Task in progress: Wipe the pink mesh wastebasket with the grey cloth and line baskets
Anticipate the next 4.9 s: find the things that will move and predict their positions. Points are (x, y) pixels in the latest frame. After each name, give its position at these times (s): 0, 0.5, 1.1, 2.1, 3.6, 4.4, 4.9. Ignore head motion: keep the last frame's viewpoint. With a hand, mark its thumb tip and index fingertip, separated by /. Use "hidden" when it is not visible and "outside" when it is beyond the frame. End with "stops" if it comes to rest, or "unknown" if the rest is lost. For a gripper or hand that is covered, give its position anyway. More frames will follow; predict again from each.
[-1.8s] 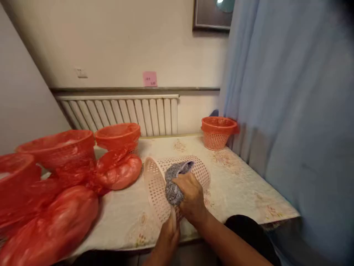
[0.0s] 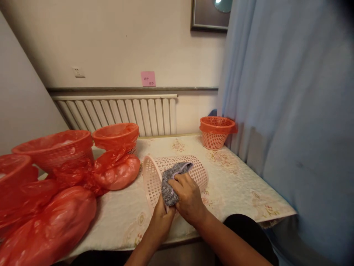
grey cloth: (173, 182) (202, 163) (172, 182) (194, 166) (193, 166) (172, 183) (202, 163)
left hand: (176, 202)/(173, 187) (172, 201)/(171, 187) (176, 208)/(178, 197) (171, 198)/(170, 185) (171, 202)/(171, 189) (177, 214)/(177, 198) (170, 201)/(170, 188)
right hand: (176, 191)/(167, 183) (207, 168)/(202, 163) (176, 192)/(167, 184) (198, 176)/(191, 169) (197, 177)/(190, 169) (178, 195)/(166, 185) (206, 168)/(202, 162)

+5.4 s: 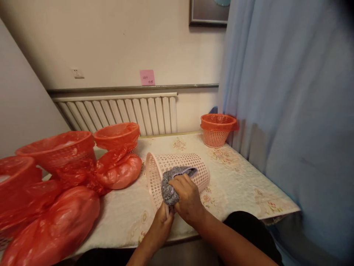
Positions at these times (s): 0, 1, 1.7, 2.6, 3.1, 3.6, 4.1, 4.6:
grey cloth: (173, 183) (200, 162) (175, 182) (191, 170) (175, 183) (189, 167) (182, 177) (173, 183)
left hand: (175, 207)/(179, 199) (171, 198)/(172, 185) (179, 216)/(182, 204) (171, 199)/(172, 187) (178, 218)/(182, 206) (176, 207)/(176, 194) (170, 196)/(171, 185) (177, 215)/(180, 204)
right hand: (178, 198)/(167, 188) (206, 170)/(201, 164) (181, 192)/(170, 183) (194, 181)/(188, 172) (178, 191)/(169, 184) (194, 176)/(185, 168) (185, 189)/(177, 180) (176, 194)/(168, 186)

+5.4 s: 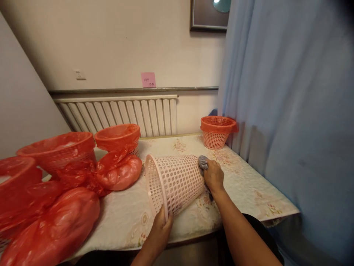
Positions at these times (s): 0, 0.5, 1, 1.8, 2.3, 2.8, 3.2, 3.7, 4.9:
grey cloth: (203, 163) (170, 189) (173, 186) (173, 190) stops
right hand: (208, 168)/(204, 163) (176, 204)/(166, 195) (178, 200)/(168, 191) (178, 205)/(167, 197) stops

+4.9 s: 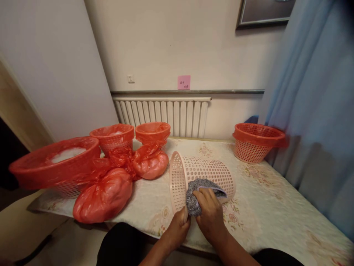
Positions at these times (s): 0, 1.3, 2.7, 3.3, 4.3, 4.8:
grey cloth: (199, 193) (198, 191) (199, 187) (202, 184) (209, 179) (216, 182)
left hand: (192, 216)/(200, 208) (194, 213)/(199, 204) (194, 210)/(200, 206) (199, 204)/(200, 193) (195, 205)/(196, 197) (193, 196)/(194, 187)
right hand: (202, 208)/(192, 197) (202, 205)/(192, 193) (199, 201)/(191, 192) (207, 197)/(197, 185) (214, 192)/(205, 180) (218, 196)/(210, 183)

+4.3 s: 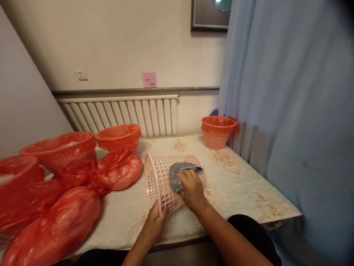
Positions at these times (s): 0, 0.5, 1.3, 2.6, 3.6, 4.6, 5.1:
grey cloth: (180, 175) (187, 176) (170, 187) (201, 166) (191, 176) (171, 186) (172, 186)
left hand: (169, 204)/(171, 195) (166, 196)/(167, 187) (172, 212)/(176, 206) (170, 213)/(173, 200) (168, 205)/(170, 194) (176, 220)/(179, 209) (175, 211)/(178, 201)
right hand: (186, 186)/(177, 177) (190, 189)/(182, 179) (175, 199)/(165, 193) (206, 170)/(201, 164) (194, 188)/(187, 179) (175, 196)/(165, 189) (175, 197)/(166, 190)

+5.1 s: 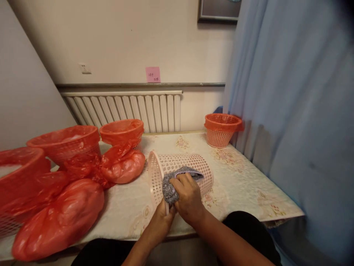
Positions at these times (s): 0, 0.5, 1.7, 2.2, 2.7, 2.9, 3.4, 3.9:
grey cloth: (175, 182) (203, 161) (189, 171) (172, 183) stops
left hand: (178, 206)/(180, 196) (173, 205)/(175, 191) (172, 196)/(174, 185) (173, 200)/(178, 194) (177, 211)/(178, 203) (177, 214)/(180, 207) stops
right hand: (178, 192)/(169, 185) (208, 166)/(202, 160) (194, 183)/(184, 174) (170, 193)/(166, 187) (172, 187)/(167, 183) stops

